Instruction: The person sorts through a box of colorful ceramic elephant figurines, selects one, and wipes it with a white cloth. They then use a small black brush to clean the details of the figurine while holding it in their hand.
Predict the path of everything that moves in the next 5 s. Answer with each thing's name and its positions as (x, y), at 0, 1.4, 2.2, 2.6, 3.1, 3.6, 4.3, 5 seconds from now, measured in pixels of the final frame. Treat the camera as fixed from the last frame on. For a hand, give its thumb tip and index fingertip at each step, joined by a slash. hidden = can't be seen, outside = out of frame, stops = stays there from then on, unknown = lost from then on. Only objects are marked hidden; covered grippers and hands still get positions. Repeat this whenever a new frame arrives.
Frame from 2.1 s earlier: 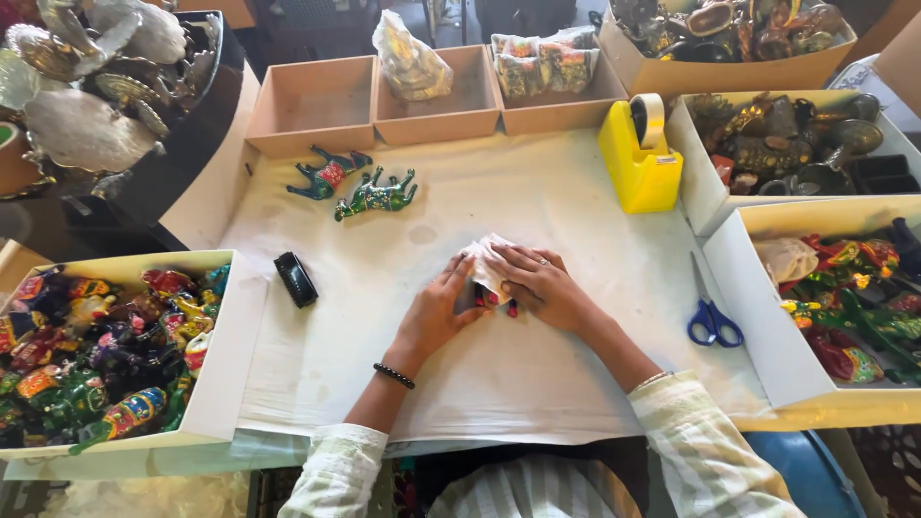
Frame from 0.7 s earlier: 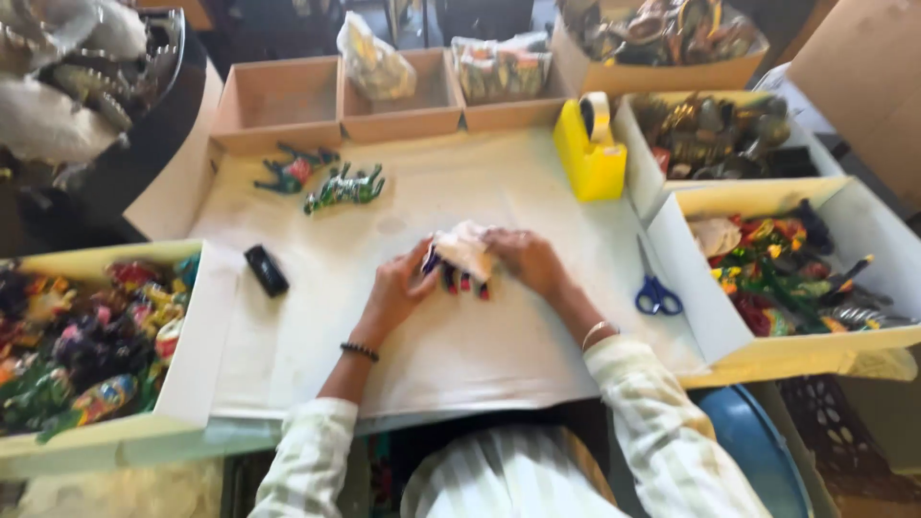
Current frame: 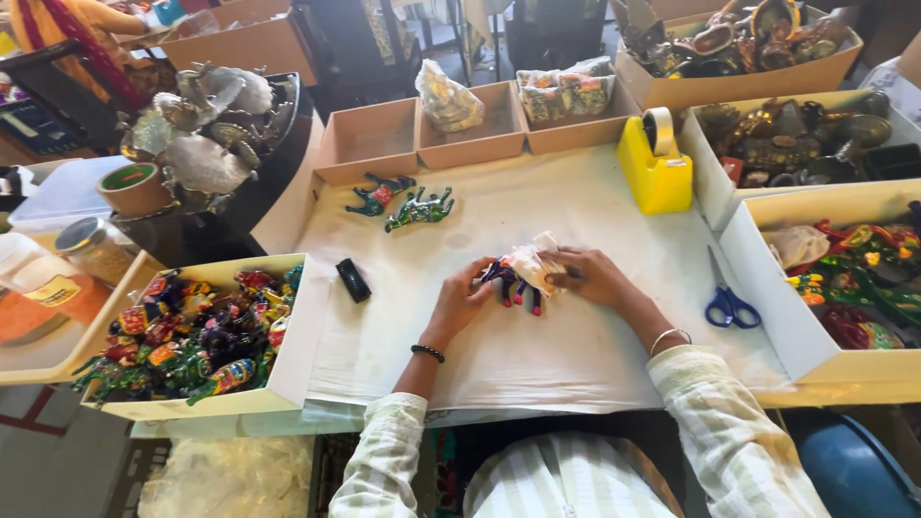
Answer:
dark blue animal figurine with red saddle: (515, 281) (513, 241) (504, 228) (505, 264) (492, 228) (468, 246) (475, 282) (527, 245)
white cloth: (534, 263) (541, 246) (507, 280) (504, 262) (506, 240) (485, 255) (489, 266) (536, 243)
green camel figurine: (420, 210) (420, 210) (420, 210) (420, 210) (428, 200) (401, 199) (253, 286) (256, 283)
teal camel figurine with red saddle: (380, 194) (380, 194) (380, 194) (380, 194) (380, 194) (354, 202) (300, 237) (222, 289)
left hand: (492, 282)/(493, 257) (502, 291)/(492, 267) (500, 307)/(492, 260) (484, 313)/(491, 261) (442, 226)/(430, 170) (403, 223)/(391, 202) (260, 276)/(236, 208) (539, 311)/(525, 262)
right hand: (549, 280)/(541, 253) (570, 266)/(554, 257) (541, 315)/(514, 306) (539, 305)/(515, 292) (528, 296)/(508, 275) (514, 309)/(491, 289) (519, 304)/(495, 291) (557, 267)/(550, 259)

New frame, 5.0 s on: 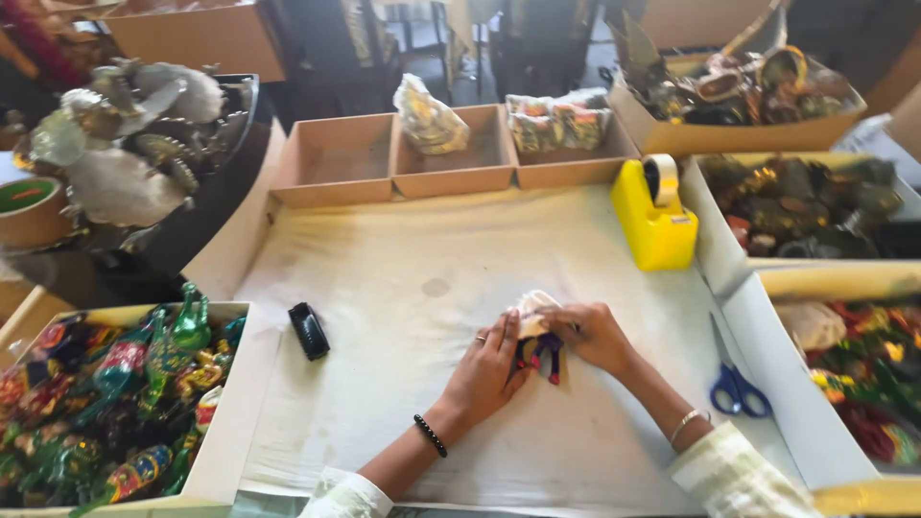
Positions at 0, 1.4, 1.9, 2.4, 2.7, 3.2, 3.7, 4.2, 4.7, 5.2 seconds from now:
dark blue animal figurine with red saddle: (538, 342) (530, 295) (530, 295) (530, 312) (540, 297) (532, 312) (532, 326) stops
white cloth: (535, 311) (641, 269) stops
small black brush: (308, 329) (396, 304) (540, 306) (568, 288) (564, 299) (534, 338) (587, 294) (566, 312) (556, 306) (571, 294)
left hand: (530, 374)/(517, 318) (405, 295)/(387, 268) (556, 332)/(542, 295) (534, 348)/(502, 311) (518, 318)/(498, 275) (527, 352)/(525, 311) (528, 350)/(531, 319) stops
right hand: (551, 323)/(542, 313) (576, 306)/(565, 276) (543, 339)/(545, 285) (563, 306)/(573, 294) (558, 319)/(557, 301) (547, 342)/(532, 316) (611, 287)/(592, 274) (590, 308)/(569, 299) (572, 319)/(560, 291) (560, 325)/(581, 279)

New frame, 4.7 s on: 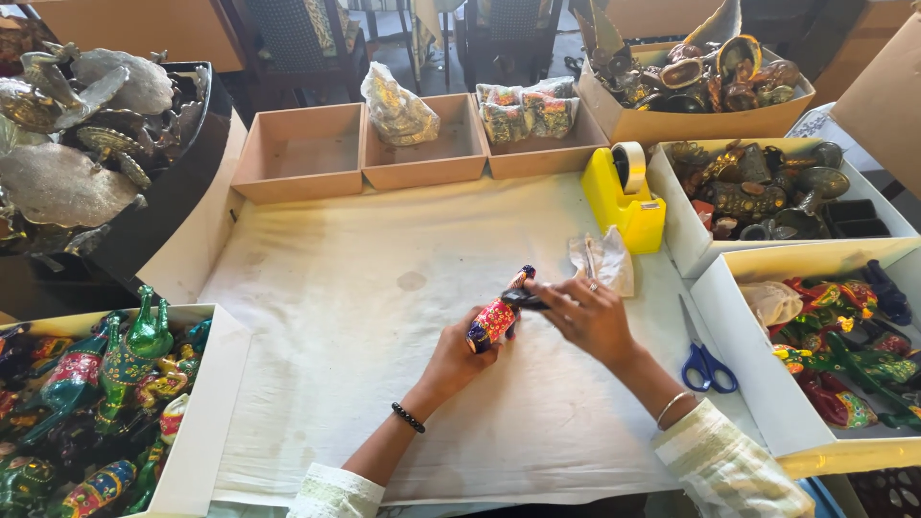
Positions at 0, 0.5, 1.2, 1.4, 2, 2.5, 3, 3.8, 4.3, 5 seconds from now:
dark blue animal figurine with red saddle: (495, 319) (496, 320) (502, 324) (502, 326) (501, 324) (503, 324) (508, 323) (505, 323) (502, 323) (516, 328)
small black brush: (525, 299) (540, 287) (554, 275) (563, 267) (551, 276) (544, 291) (561, 273) (554, 276) (544, 285) (541, 287)
right hand: (541, 311)/(529, 284) (530, 318)/(548, 271) (549, 300)/(569, 253) (557, 291)/(583, 240) (552, 299)/(567, 255) (542, 311)/(555, 272) (555, 295)/(578, 253) (557, 296)/(569, 252) (547, 303)/(552, 262) (547, 302)/(549, 263)

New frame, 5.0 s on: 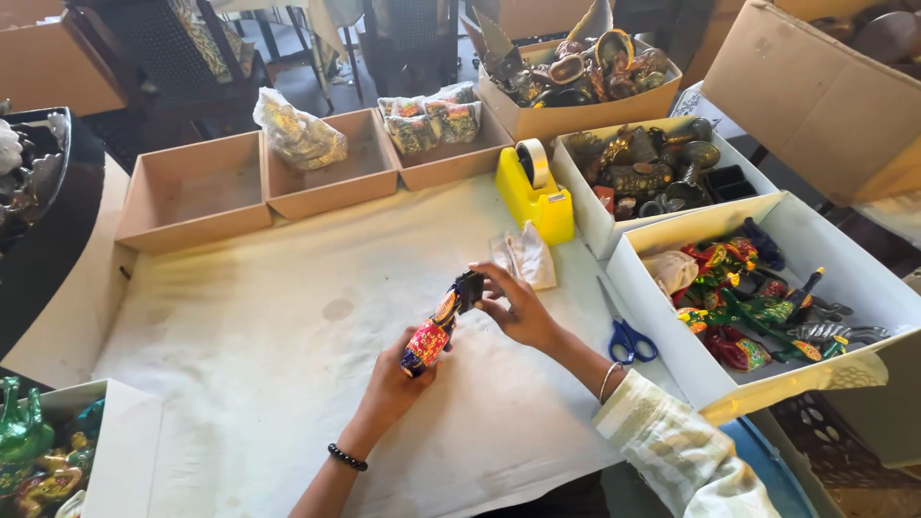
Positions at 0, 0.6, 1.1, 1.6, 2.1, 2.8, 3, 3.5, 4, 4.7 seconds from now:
small black brush: (468, 291) (420, 368) (441, 352) (434, 365) (434, 359) (451, 316) (468, 301) stops
right hand: (476, 304)/(471, 266) (446, 381)/(406, 350) (454, 369)/(423, 318) (448, 375)/(413, 334) (450, 365)/(420, 331) (470, 323)/(447, 306) (494, 303)/(463, 268) (492, 299)/(457, 293) (492, 299)/(453, 293) (491, 293)/(459, 285)

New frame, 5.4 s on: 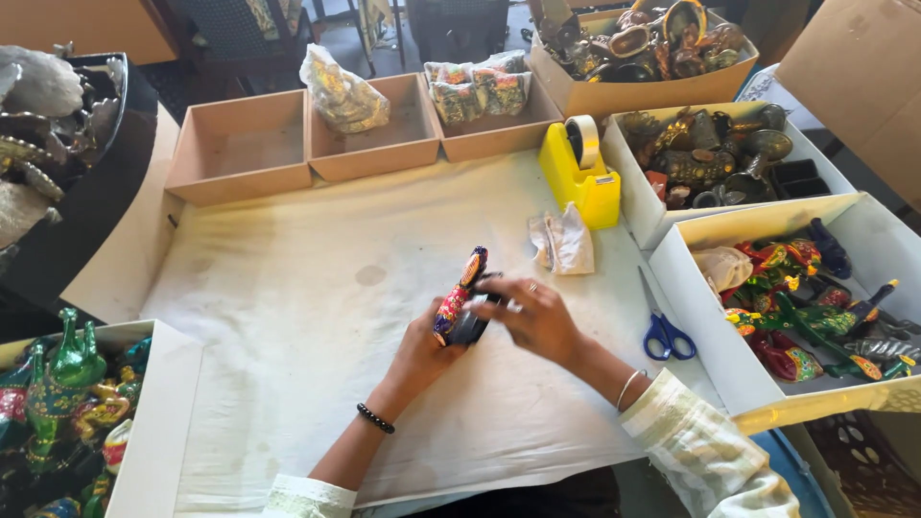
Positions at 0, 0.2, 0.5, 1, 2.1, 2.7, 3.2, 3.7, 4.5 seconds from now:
dark blue animal figurine with red saddle: (453, 304) (455, 305) (458, 309) (456, 310) (458, 312) (458, 311) (464, 323) (467, 323) (453, 282)
small black brush: (473, 317) (470, 326) (486, 299) (492, 283) (483, 290) (507, 281) (496, 286) (505, 265) (504, 273)
left hand: (470, 334)/(459, 307) (468, 339)/(459, 307) (469, 337)/(461, 306) (470, 335)/(461, 307) (469, 338)/(460, 311) (469, 339)/(460, 312) (442, 333)/(451, 311) (456, 371)/(443, 312) (431, 299)/(428, 295)
right hand: (503, 311)/(469, 306) (496, 326)/(460, 326) (512, 298)/(475, 288) (515, 285)/(482, 269) (492, 302)/(484, 270) (503, 297)/(506, 239) (495, 303)/(487, 250) (501, 285)/(504, 266) (505, 283)/(493, 262)

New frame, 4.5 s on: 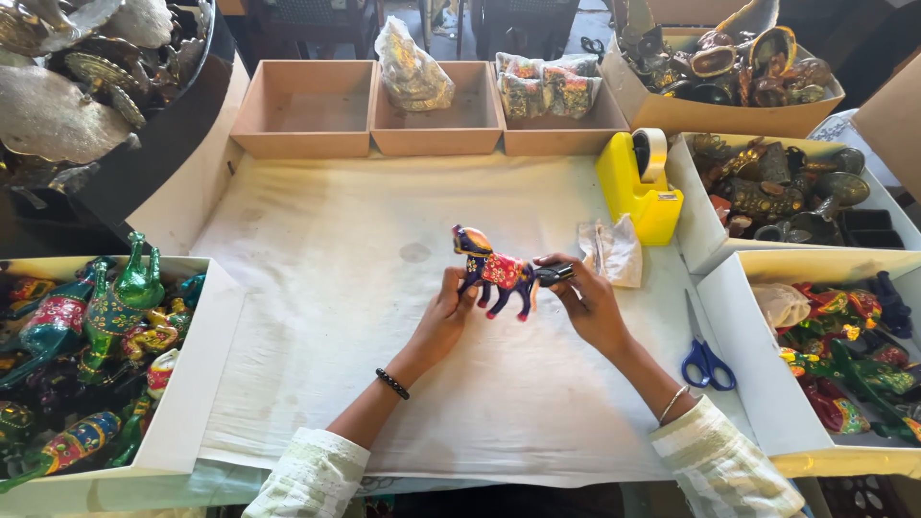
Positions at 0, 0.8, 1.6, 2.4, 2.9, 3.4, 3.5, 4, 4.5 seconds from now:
dark blue animal figurine with red saddle: (499, 273) (483, 253) (505, 297) (507, 297) (513, 302) (513, 299) (514, 299) (538, 306) (495, 269)
small black brush: (554, 272) (540, 267) (536, 282) (540, 279) (542, 284) (547, 279) (550, 277) (560, 254) (532, 282)
left hand: (475, 286)/(471, 282) (481, 296)/(459, 261) (516, 339)/(509, 271) (514, 341)/(510, 270) (517, 344)/(513, 275) (515, 343)/(512, 273) (515, 342)/(512, 273) (522, 352)/(525, 288) (511, 320)/(477, 260)
right hand: (553, 283)/(546, 260) (546, 286)/(553, 250) (539, 302)/(541, 255) (540, 298)/(542, 252) (546, 302)/(545, 262) (545, 299)/(550, 254) (547, 295)/(552, 251) (558, 272)/(573, 231) (544, 300)/(543, 265)

